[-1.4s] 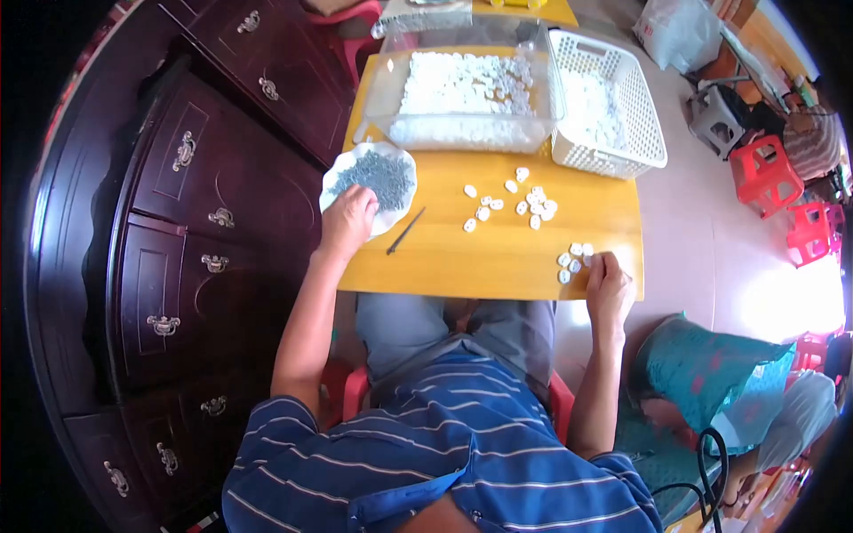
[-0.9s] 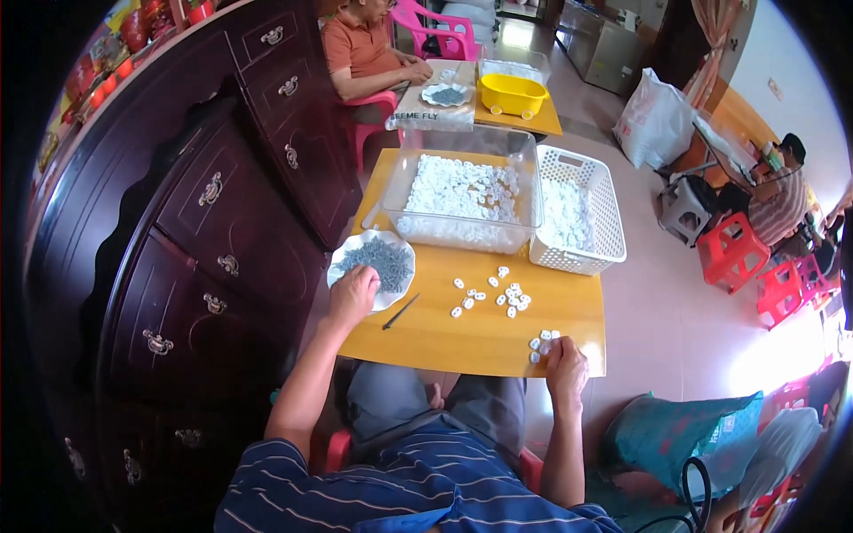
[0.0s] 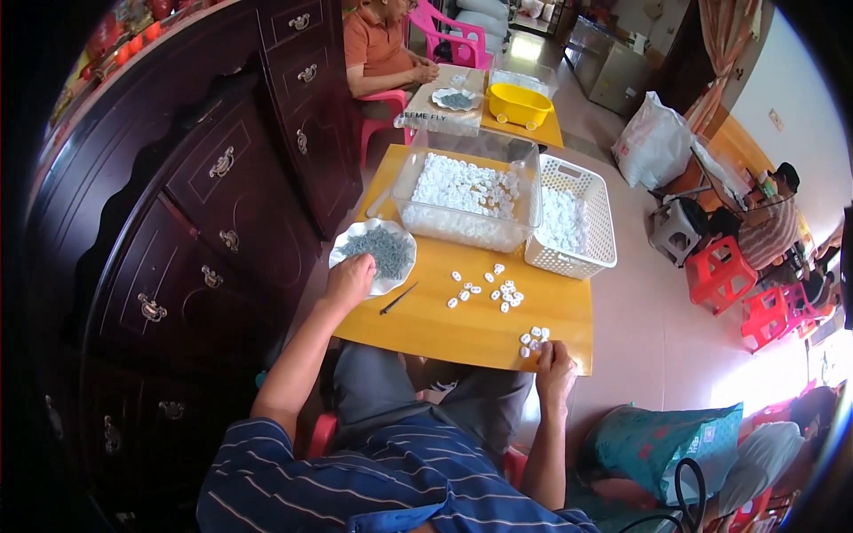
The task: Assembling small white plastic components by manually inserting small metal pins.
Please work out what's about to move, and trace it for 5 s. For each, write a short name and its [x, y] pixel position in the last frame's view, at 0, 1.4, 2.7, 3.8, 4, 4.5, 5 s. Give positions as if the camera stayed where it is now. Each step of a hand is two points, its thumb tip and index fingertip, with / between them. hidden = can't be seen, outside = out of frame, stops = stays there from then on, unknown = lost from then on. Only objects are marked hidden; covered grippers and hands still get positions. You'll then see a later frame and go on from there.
left hand: [373, 269]/[368, 267] [368, 271]/[371, 267] [481, 304]/[477, 304] [438, 324]/[436, 323] [439, 326]/[439, 325] [436, 324]/[433, 323] [428, 328]/[426, 333]
right hand: [549, 344]/[546, 350] [542, 341]/[541, 347] [504, 342]/[505, 343] [448, 327]/[437, 336] [449, 327]/[442, 333] [446, 332]/[447, 332] [439, 335]/[441, 337]

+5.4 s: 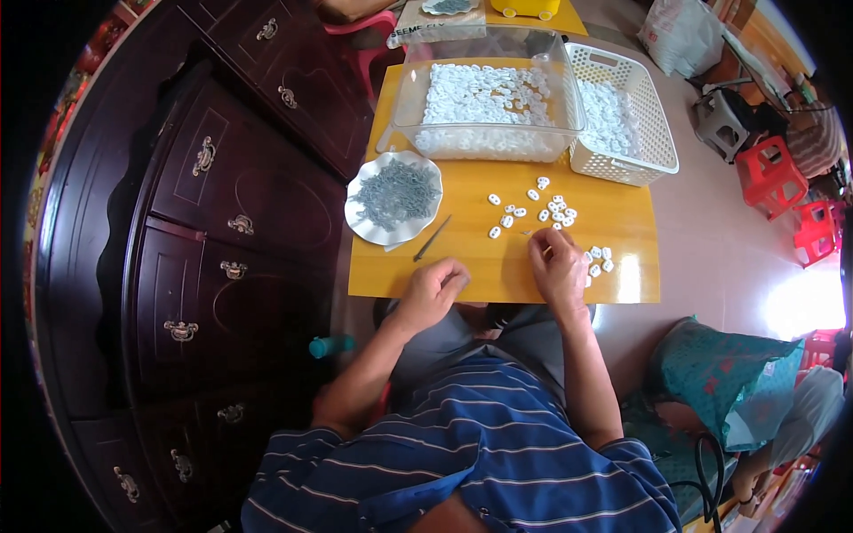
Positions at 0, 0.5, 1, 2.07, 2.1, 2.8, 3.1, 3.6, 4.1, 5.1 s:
small white plastic insert: hidden hidden hidden hidden hidden hidden [576, 192] [555, 251] [524, 323] [530, 365]
left hand: [463, 277]/[463, 279] [467, 286]/[465, 287] [467, 283]/[465, 287] [469, 283]/[466, 287] [469, 283]/[466, 287] [468, 285]/[465, 288] [468, 284]/[466, 288] [507, 301]/[508, 307] [517, 320]/[516, 324] [523, 366]/[522, 364]
right hand: [537, 242]/[540, 242] [556, 228]/[557, 227] [567, 194]/[576, 191] [578, 233]/[593, 229] [578, 232]/[593, 228] [564, 195]/[567, 187] [564, 196]/[569, 192] [515, 296]/[523, 301] [524, 327]/[533, 328] [533, 369]/[535, 360]

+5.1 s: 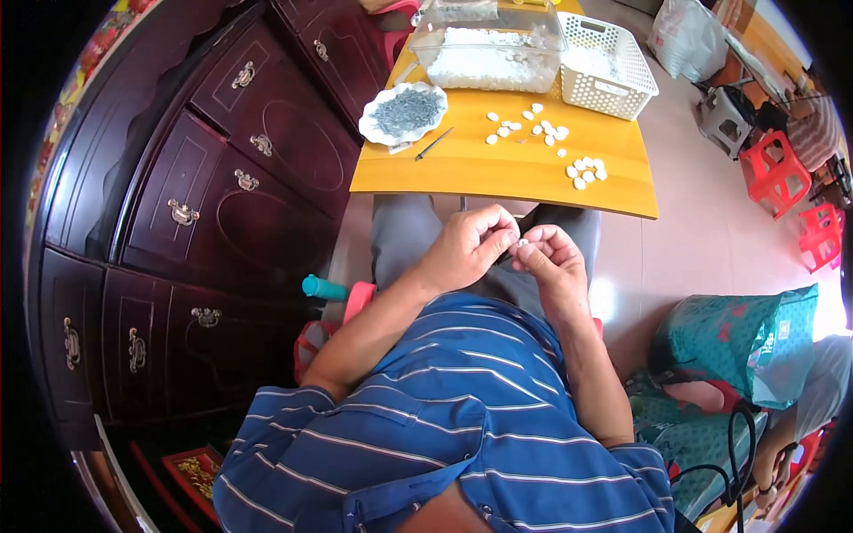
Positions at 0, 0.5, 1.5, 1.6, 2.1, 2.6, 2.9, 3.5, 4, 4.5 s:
white oval plastic shell: [492, 139] [492, 139] [492, 139] [492, 139] [492, 139] [492, 139] [492, 139] [487, 137] [484, 196] [505, 227]
left hand: [513, 235]/[513, 238] [509, 230]/[508, 234] [508, 237]/[506, 235] [507, 238]/[506, 235] [504, 237]/[501, 237] [506, 227]/[510, 225] [469, 178]/[470, 169] [488, 138]/[484, 128] [481, 192]/[484, 190] [500, 225]/[505, 218]
right hand: [525, 247]/[527, 238] [528, 244]/[526, 232] [521, 242]/[520, 235] [520, 242]/[519, 236] [513, 245]/[512, 239] [519, 236]/[519, 231] [528, 232]/[527, 227] stops

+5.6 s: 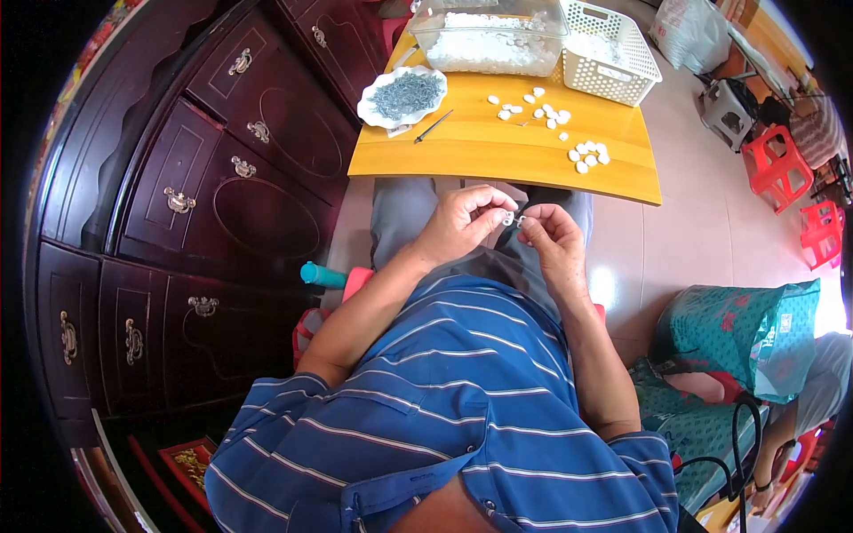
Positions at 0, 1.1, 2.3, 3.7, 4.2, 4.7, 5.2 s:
white oval plastic shell: [508, 219] [504, 221] [509, 225] [514, 225] [535, 221] [533, 215] [584, 186]
left hand: [504, 214]/[513, 208] [507, 220]/[512, 207] [515, 232]/[518, 209] [518, 229]/[520, 213] [539, 227]/[543, 213] [536, 219]/[541, 209] [526, 186]/[531, 163]
right hand: [526, 220]/[524, 215] [516, 225]/[513, 221] [523, 218]/[524, 216] [528, 224]/[531, 223] [549, 226]/[553, 224] [548, 218]/[551, 219] [593, 184]/[595, 183]

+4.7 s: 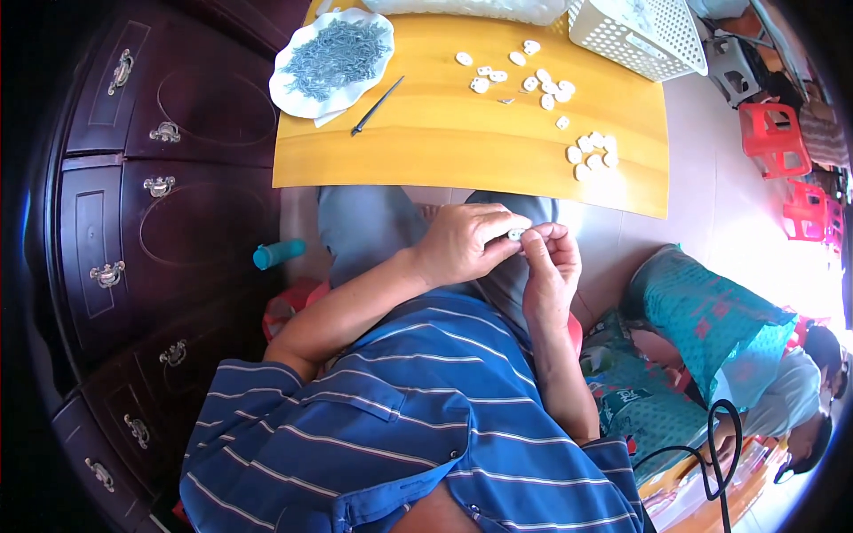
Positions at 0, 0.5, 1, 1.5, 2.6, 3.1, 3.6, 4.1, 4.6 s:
white oval plastic shell: [514, 235] [584, 200] [609, 179] [596, 164] hidden hidden hidden hidden hidden
left hand: [517, 238]/[524, 225] [509, 203]/[519, 173] [495, 135]/[502, 107] [507, 109]/[504, 103] [512, 127]/[510, 126] [506, 110]/[500, 112] [486, 92]/[484, 108] [473, 79]/[481, 98] [483, 90]/[488, 93]
right hand: [532, 234]/[536, 235] [595, 198]/[598, 195] [623, 179]/[625, 180] [607, 171]/[609, 168] [531, 129]/[524, 140] [525, 115]/[517, 121] [528, 102]/[528, 110] [529, 98]/[532, 98] [571, 109]/[575, 111]

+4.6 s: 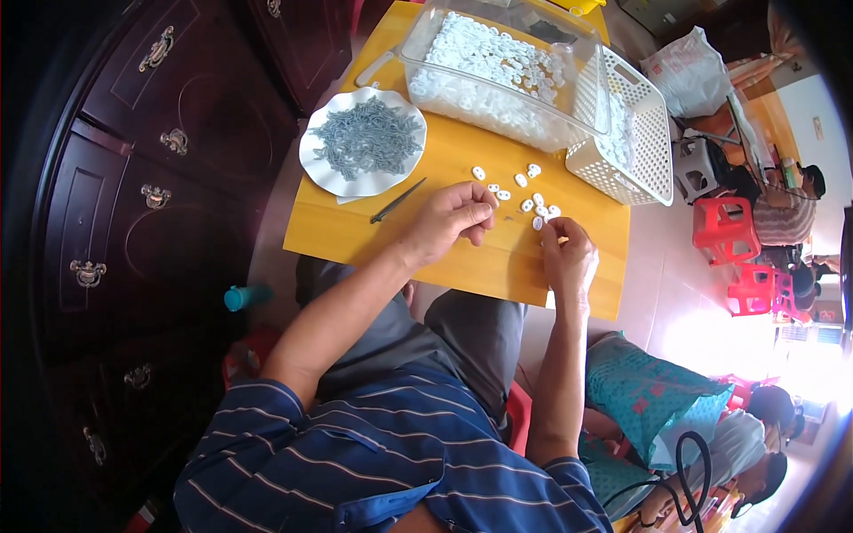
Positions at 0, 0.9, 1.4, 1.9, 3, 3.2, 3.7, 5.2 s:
small white plastic insert: hidden hidden [541, 256] [529, 272] [515, 274] stops
left hand: [489, 207]/[492, 209] [493, 223]/[498, 220] [517, 253]/[521, 249] [519, 272]/[521, 272] [513, 271]/[521, 252] [512, 270]/[521, 250] unknown
right hand: [552, 228]/[554, 228] [547, 240]/[555, 238] [548, 256]/[546, 253] [536, 272]/[532, 273] [523, 278]/[523, 273] stops

